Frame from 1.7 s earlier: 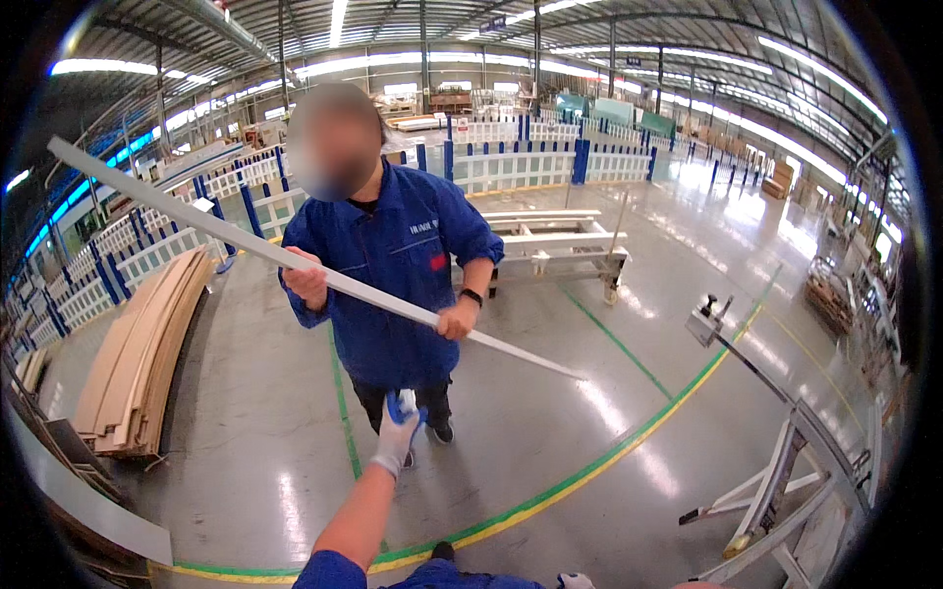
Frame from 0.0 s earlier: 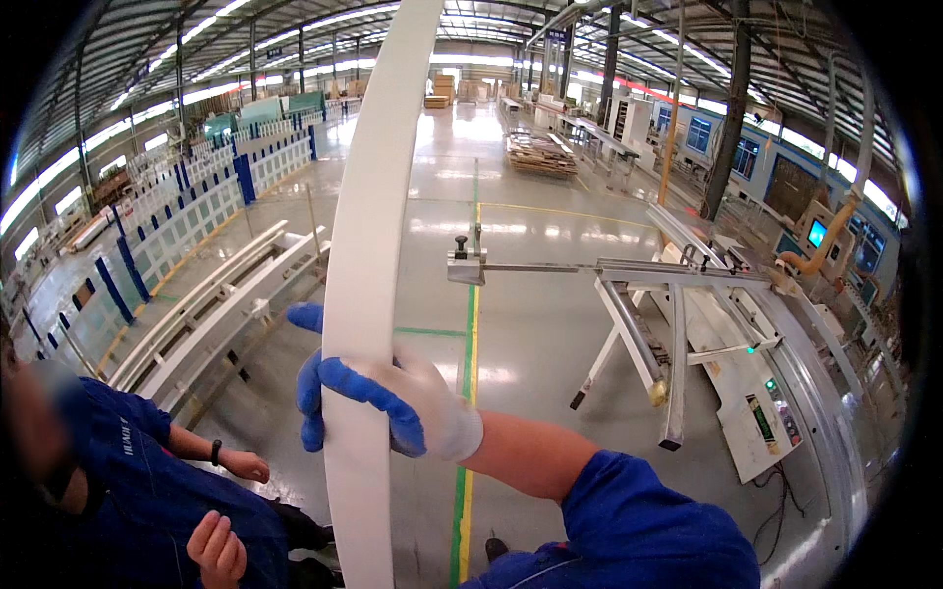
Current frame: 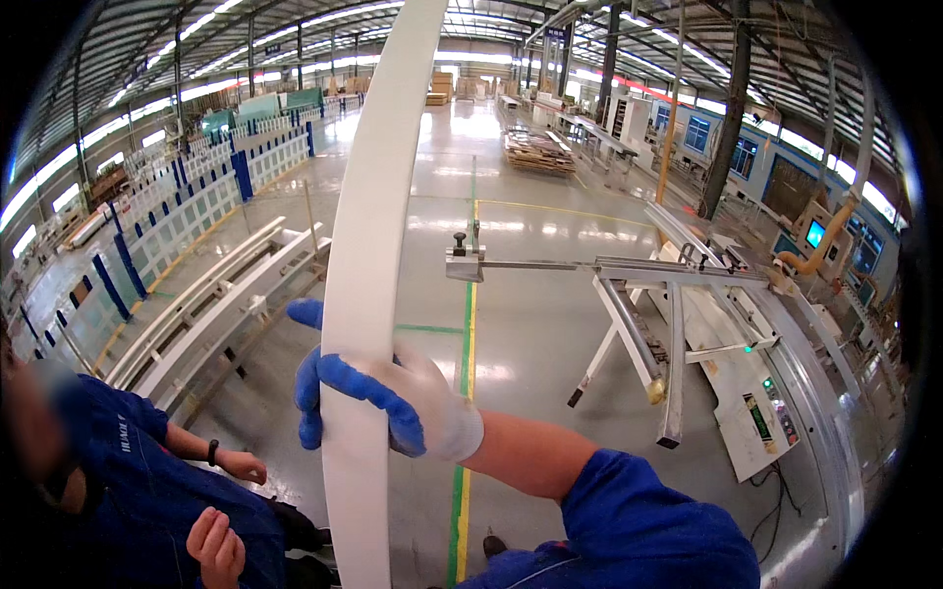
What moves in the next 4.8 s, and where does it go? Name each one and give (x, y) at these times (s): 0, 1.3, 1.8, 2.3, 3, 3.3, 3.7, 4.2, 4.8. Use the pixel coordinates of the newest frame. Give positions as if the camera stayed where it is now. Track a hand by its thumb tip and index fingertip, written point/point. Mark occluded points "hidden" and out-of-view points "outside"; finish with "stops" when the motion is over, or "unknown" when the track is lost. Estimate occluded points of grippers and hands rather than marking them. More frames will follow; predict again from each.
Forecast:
long white wooden strip: (361, 294) (405, 297) (413, 268) (409, 242) (290, 253) (156, 262) (53, 327) hidden hidden
left hand: outside outside outside/(329, 581) (311, 566)/(282, 532) (192, 511)/(154, 491) (132, 473)/(97, 449) (83, 482)/(55, 461) (103, 516)/(68, 500) unknown
right hand: (338, 352)/(305, 319) (376, 353)/(351, 310) (391, 309)/(355, 265) (387, 266)/(360, 234) (277, 249)/(265, 266) (190, 205)/(194, 220) (273, 146)/(279, 134) outside outside

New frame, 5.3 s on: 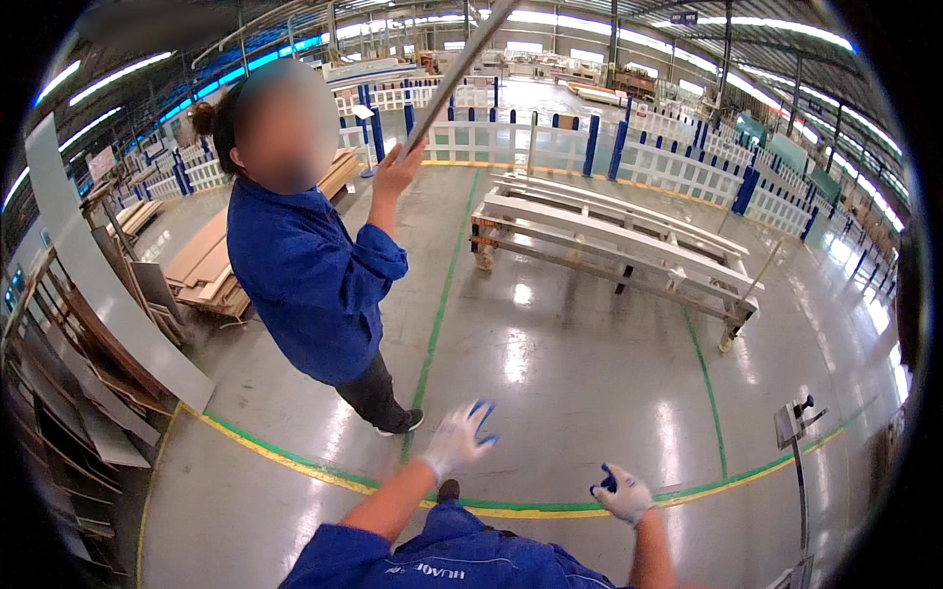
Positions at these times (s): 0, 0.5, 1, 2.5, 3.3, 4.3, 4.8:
left hand: (490, 442)/(481, 406) (375, 558)/(365, 554) (446, 517)/(440, 507) (409, 537)/(401, 536) (447, 517)/(457, 505) outside (349, 557)/(352, 546)
right hand: (593, 494)/(608, 470) (553, 542)/(564, 526) (551, 541)/(562, 526) (535, 537)/(546, 520) (306, 477)/(306, 466) outside/(268, 568) outside

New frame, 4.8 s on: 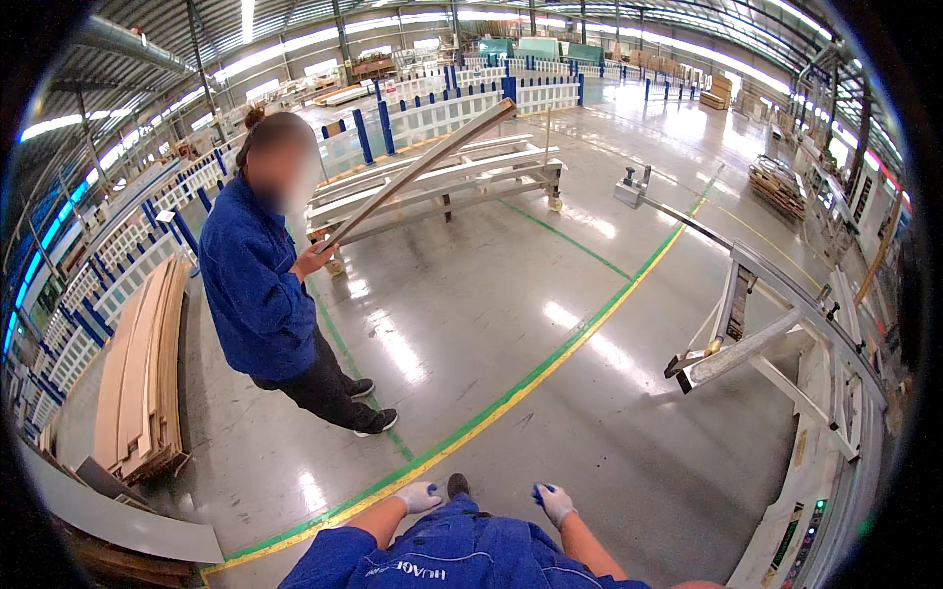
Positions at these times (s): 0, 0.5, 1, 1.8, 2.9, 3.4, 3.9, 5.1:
long white wooden strip: (395, 186) (395, 186) (395, 186) (395, 186) (395, 186) (395, 186) (294, 106) (491, 98)
left hand: (438, 501)/(432, 496) (401, 533)/(392, 530) (409, 523)/(400, 519) (415, 520)/(408, 516) (406, 524)/(398, 519) (390, 425)/(387, 419) (355, 295)/(348, 281) (402, 311)/(403, 297)
right hand: (537, 489)/(538, 492) (562, 548)/(569, 556) (534, 512)/(539, 519) (553, 536)/(557, 542) (543, 497)/(552, 499) (372, 207)/(402, 188) (302, 78)/(319, 75) (534, 36)/(528, 43)

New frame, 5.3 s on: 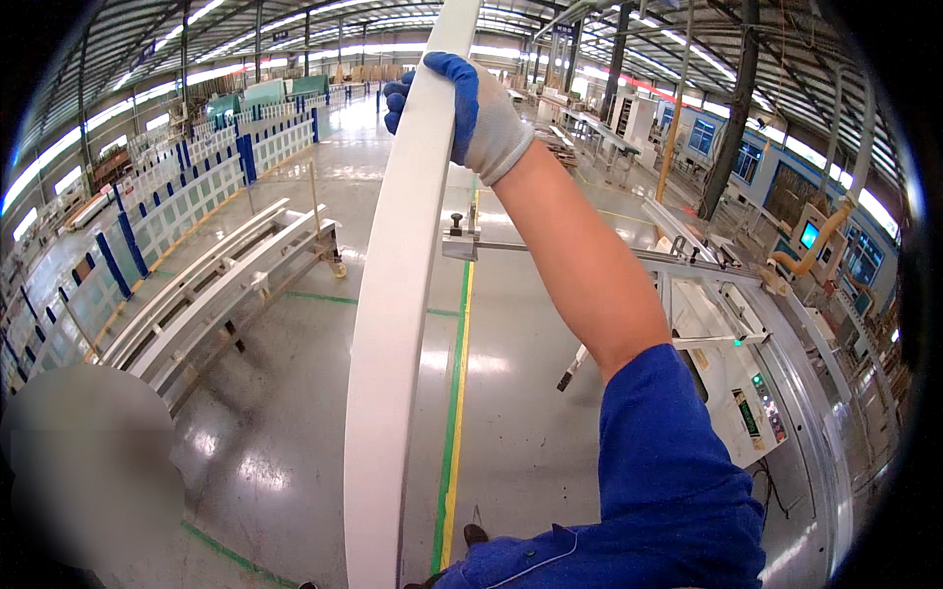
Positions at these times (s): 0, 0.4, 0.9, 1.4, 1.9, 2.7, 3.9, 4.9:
long white wooden strip: (398, 258) (393, 262) (377, 253) (383, 256) (373, 258) (370, 256) (406, 238) (494, 405)
left hand: outside outside outside outside outside (359, 57)/(347, 27) (526, 11)/outside outside
right hand: (437, 59)/(408, 73) (432, 70)/(403, 82) (419, 70)/(396, 80) (427, 63)/(400, 75) (425, 62)/(400, 72) (435, 58)/(408, 67) (488, 72)/(459, 75) (692, 405)/(648, 369)

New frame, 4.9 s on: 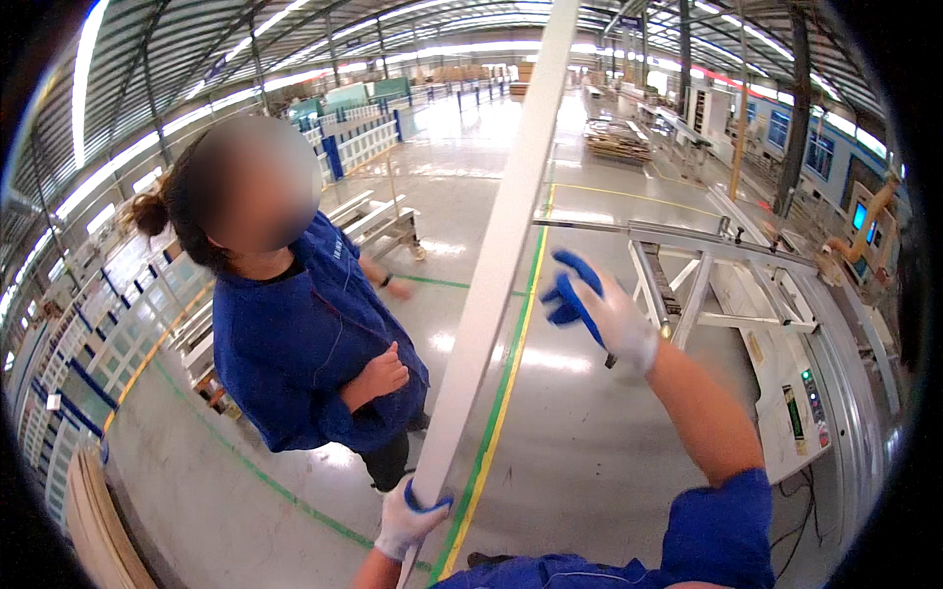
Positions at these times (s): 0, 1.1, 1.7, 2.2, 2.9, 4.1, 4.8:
long white wooden strip: (483, 317) (782, 396) (787, 324) (758, 315) (742, 306) (755, 279) (755, 279)
metal sliding saw table with crosscut fence: (803, 283) (803, 283) (803, 283) (803, 283) (803, 283) (818, 315) (817, 318)
left hand: (450, 502)/(430, 482) (795, 311)/(786, 283) (739, 278)/(727, 285) (685, 295)/(682, 303) (741, 296)/(736, 308) (709, 274)/(707, 281) (709, 275)/(709, 281)
right hand: (574, 276)/(558, 262) (763, 485)/(783, 464) (814, 354)/(828, 337) (806, 325)/(810, 311) unknown

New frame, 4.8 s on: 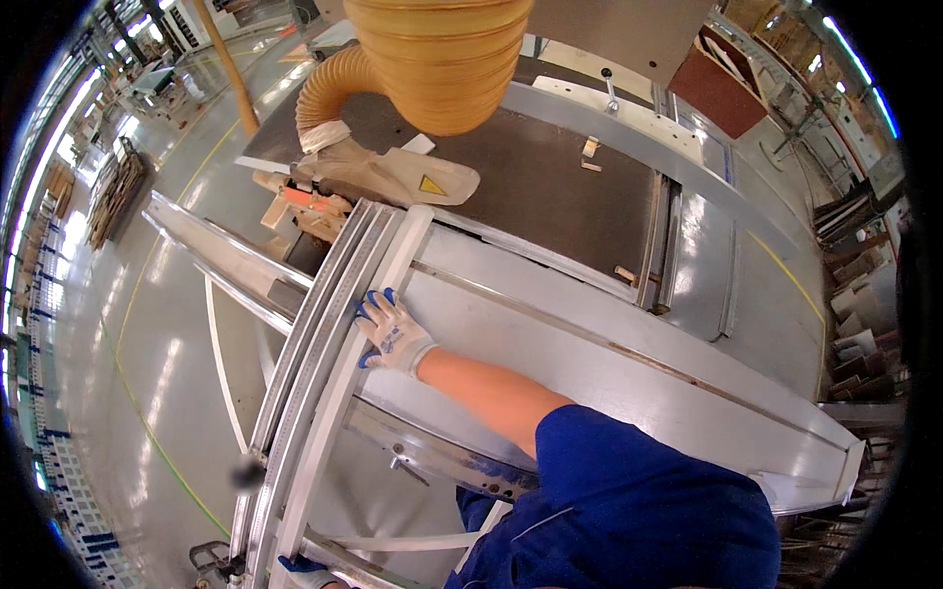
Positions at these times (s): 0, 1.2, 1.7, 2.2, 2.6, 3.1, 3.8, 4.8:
long white wooden strip: (302, 493) (278, 468) (290, 541) hidden hidden hidden (497, 455) outside
metal sliding saw table with crosscut fence: (494, 339) (461, 318) (476, 355) stops
left hand: (277, 552)/(281, 534) (265, 528)/(269, 513) outside/(257, 585) unknown
right hand: (369, 365)/(361, 319) (336, 344)/(331, 303) (362, 396)/(341, 352) (311, 459)/(275, 392) outside unknown

